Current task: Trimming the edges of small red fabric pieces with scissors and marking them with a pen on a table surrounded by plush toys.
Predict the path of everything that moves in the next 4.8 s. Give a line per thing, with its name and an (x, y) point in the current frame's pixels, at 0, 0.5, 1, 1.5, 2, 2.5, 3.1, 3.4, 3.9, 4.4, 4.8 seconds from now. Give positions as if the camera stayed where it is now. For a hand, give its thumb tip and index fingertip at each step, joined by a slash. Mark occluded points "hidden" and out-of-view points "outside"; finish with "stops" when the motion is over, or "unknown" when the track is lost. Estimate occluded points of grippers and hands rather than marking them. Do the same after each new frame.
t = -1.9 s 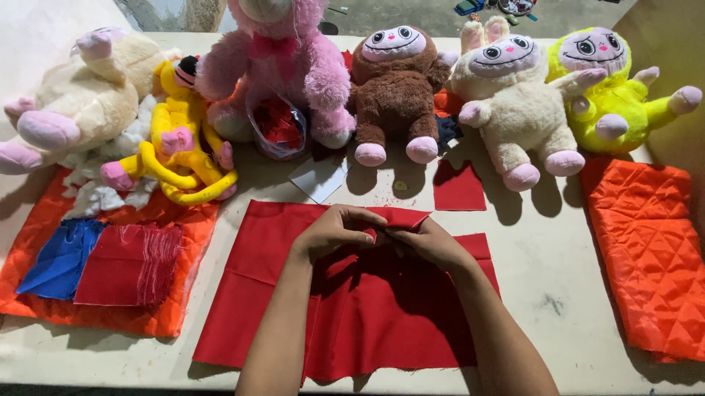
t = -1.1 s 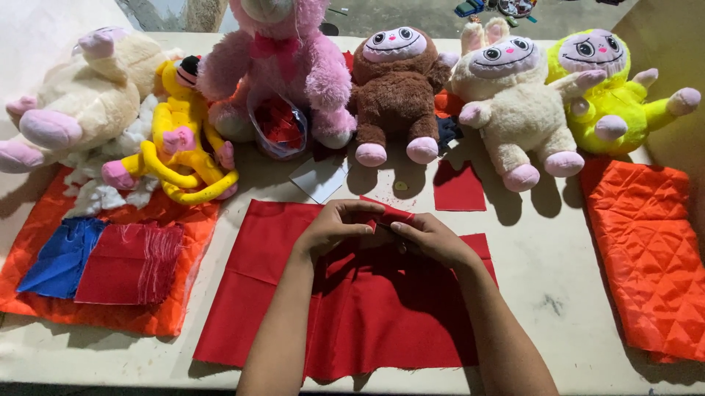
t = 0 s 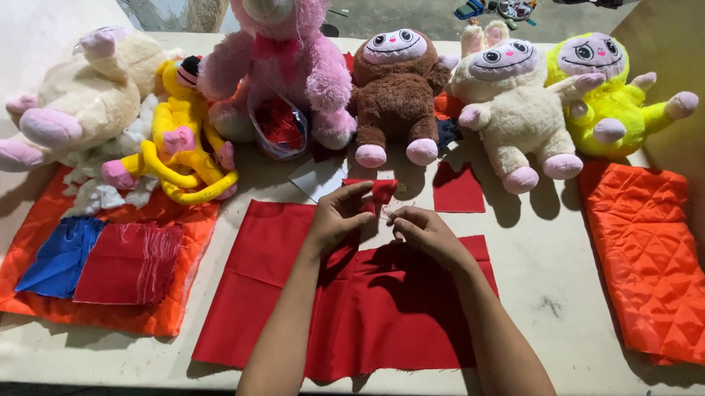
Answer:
small red fabric piece: (377, 191) (387, 195) (391, 193) (374, 186) (388, 192) (387, 194) (390, 195) (392, 195) (378, 194) (354, 174) (362, 181)
small black scissors: (395, 224) (403, 217) (316, 164) (419, 181) (427, 190) (424, 190) (426, 192) (425, 191) (413, 194) (392, 198) (390, 199)
left hand: (375, 218)/(371, 182) (385, 223)/(383, 187) (356, 209)/(363, 210) (364, 195)/(362, 175) (372, 194)/(379, 183) (365, 188)/(373, 177) (385, 206)/(381, 181) (377, 200)/(383, 184) (368, 196)/(369, 180) (355, 189)/(342, 163) (367, 190)/(350, 167)
right hand: (394, 221)/(386, 225) (392, 214)/(389, 208) (304, 166)/(309, 171) (406, 179)/(409, 175) (399, 194)/(404, 189) (398, 195)/(402, 190) (400, 195)/(402, 192) (399, 194)/(400, 191) (410, 190)/(392, 195) (400, 194)/(379, 204) (401, 196)/(378, 199)

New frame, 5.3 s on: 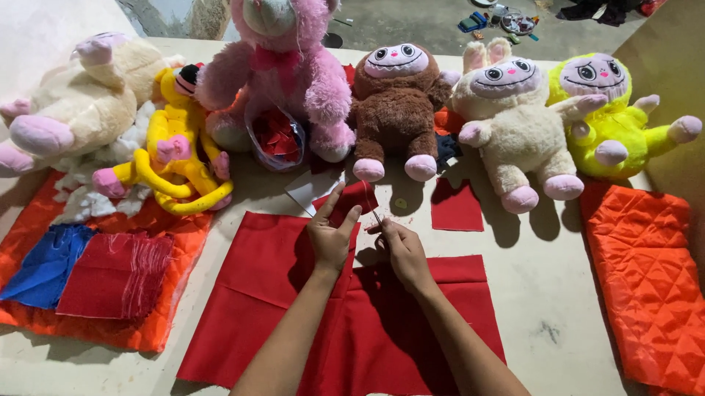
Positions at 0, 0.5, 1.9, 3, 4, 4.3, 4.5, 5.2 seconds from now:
small red fabric piece: (352, 200) (356, 202) (364, 204) (367, 202) (371, 203) stops
small black scissors: (379, 222) (378, 223) (382, 224) (386, 221) (392, 217) (393, 215) stops
left hand: (360, 207)/(340, 182) (368, 212)/(336, 179) (375, 217)/(346, 183) (381, 220)/(350, 182) (384, 223)/(350, 180) (383, 223)/(348, 181) (384, 224)/(349, 181) (390, 230)/(355, 185)
right hand: (387, 219)/(367, 232) (381, 223)/(367, 230) (386, 222)/(377, 222) (389, 220)/(382, 223) (394, 219)/(386, 219) stops

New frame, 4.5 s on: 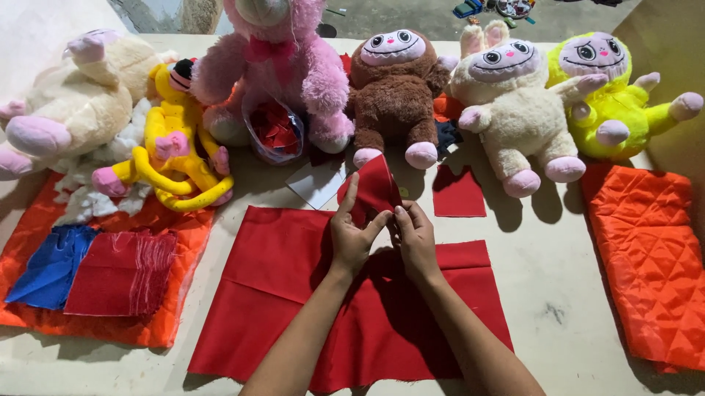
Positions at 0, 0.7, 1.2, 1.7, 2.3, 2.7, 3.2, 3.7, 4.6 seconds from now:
small red fabric piece: (373, 188) (377, 190) (381, 192) (385, 194) (384, 192) (386, 193) (390, 194) (390, 194) (394, 198)
small black scissors: (395, 204) (400, 201) (405, 201) (409, 201) (406, 204) (409, 204) (412, 199) (413, 199) (440, 200)
left hand: (387, 212)/(350, 171) (393, 218)/(356, 175) (396, 221)/(362, 178) (401, 219)/(364, 174) (397, 224)/(364, 179) (399, 224)/(365, 175) (403, 228)/(371, 178) (401, 231)/(373, 184) (403, 233)/(373, 174)
right hand: (399, 206)/(389, 207) (401, 206)/(392, 207) (405, 206)/(396, 205) (409, 204)/(400, 202) (412, 203)/(400, 202) (413, 202)/(401, 201) (417, 201)/(406, 199) (418, 201)/(407, 201) (427, 194)/(424, 188)

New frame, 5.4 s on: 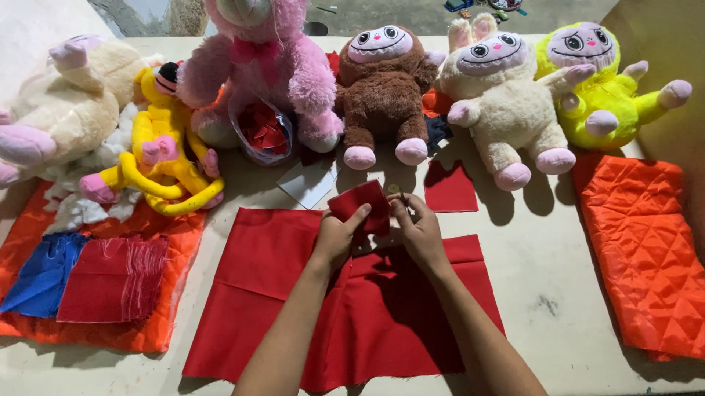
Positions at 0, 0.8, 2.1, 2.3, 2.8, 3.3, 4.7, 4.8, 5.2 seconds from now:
small black scissors: (399, 199) (387, 208) (384, 208) (383, 209) (387, 213) (386, 213) (390, 212) stops
left hand: (370, 213)/(362, 213) (372, 218)/(359, 209) (364, 203)/(340, 183) (365, 205)/(341, 186) (369, 208)/(345, 184) (368, 207)/(344, 182) (371, 209)/(344, 177) stops
right hand: (393, 198)/(389, 196) (389, 206)/(378, 224) (389, 204)/(385, 226) (389, 205)/(381, 224) (389, 204)/(386, 227) (388, 206)/(381, 225) (393, 203)/(385, 224) stops

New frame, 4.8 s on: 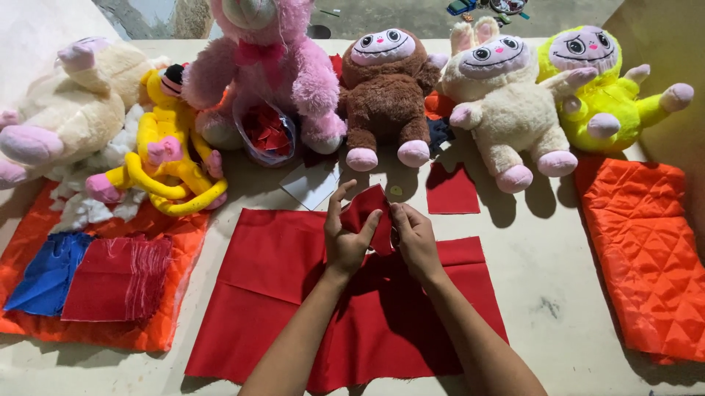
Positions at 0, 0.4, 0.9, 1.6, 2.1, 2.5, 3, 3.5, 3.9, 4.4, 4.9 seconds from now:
small red fabric piece: (367, 212) (369, 213) (371, 216) (376, 220) (377, 222) (341, 204) (344, 199) (338, 210) (355, 214) (384, 188) (365, 189)
small black scissors: (392, 212) (394, 211) (395, 208) (399, 206) (399, 204) (422, 201) (407, 205) (284, 120) (402, 170) (424, 208) (406, 206)
left hand: (376, 210)/(350, 179) (377, 212)/(351, 177) (379, 215)/(354, 179) (391, 221)/(366, 181) (392, 222)/(368, 181) (352, 200)/(330, 175) (348, 199)/(331, 179) (356, 207)/(347, 189) (367, 204)/(357, 205) (333, 198)/(344, 174) (380, 217)/(377, 187)
right hand: (396, 203)/(389, 225) (397, 203)/(391, 225) (401, 203)/(392, 223) (409, 199)/(398, 216) (407, 198)/(397, 219) (417, 193)/(409, 203) (407, 214)/(407, 208) (268, 121)/(266, 108) (387, 170)/(384, 181) (401, 200)/(405, 204) (381, 203)/(386, 202)

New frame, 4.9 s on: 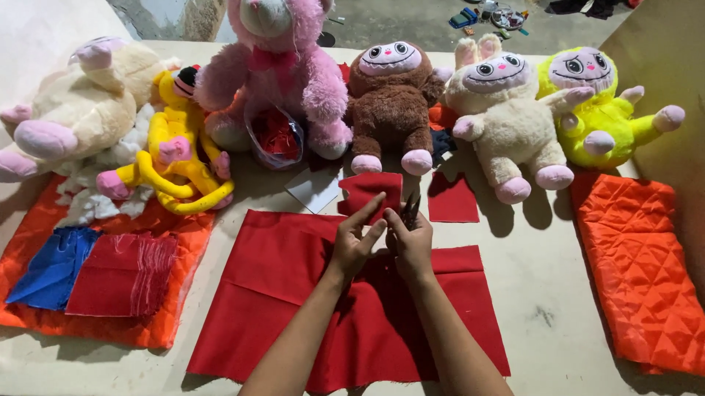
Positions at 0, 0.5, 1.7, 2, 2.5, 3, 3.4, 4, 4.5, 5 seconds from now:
small red fabric piece: (371, 195) (340, 194) (346, 194) (350, 194) (354, 195) (359, 196) (361, 197) (363, 196) stops
small black scissors: (410, 212) (369, 222) (373, 219) (377, 217) (381, 214) (384, 212) (385, 211) stops
left hand: (386, 222)/(383, 193) (355, 205)/(332, 180) (366, 208)/(335, 180) (370, 210)/(336, 179) (373, 214)/(337, 181) (377, 217)/(343, 183) (378, 218)/(345, 184) (382, 219)/(349, 183) (379, 218)/(347, 183) (384, 221)/(353, 184)
right hand: (386, 209)/(391, 207) (376, 216)/(360, 220) (380, 214)/(368, 217) (382, 212)/(371, 213) (386, 212)/(378, 212) (390, 211)/(382, 210) (391, 210)/(382, 211) stops

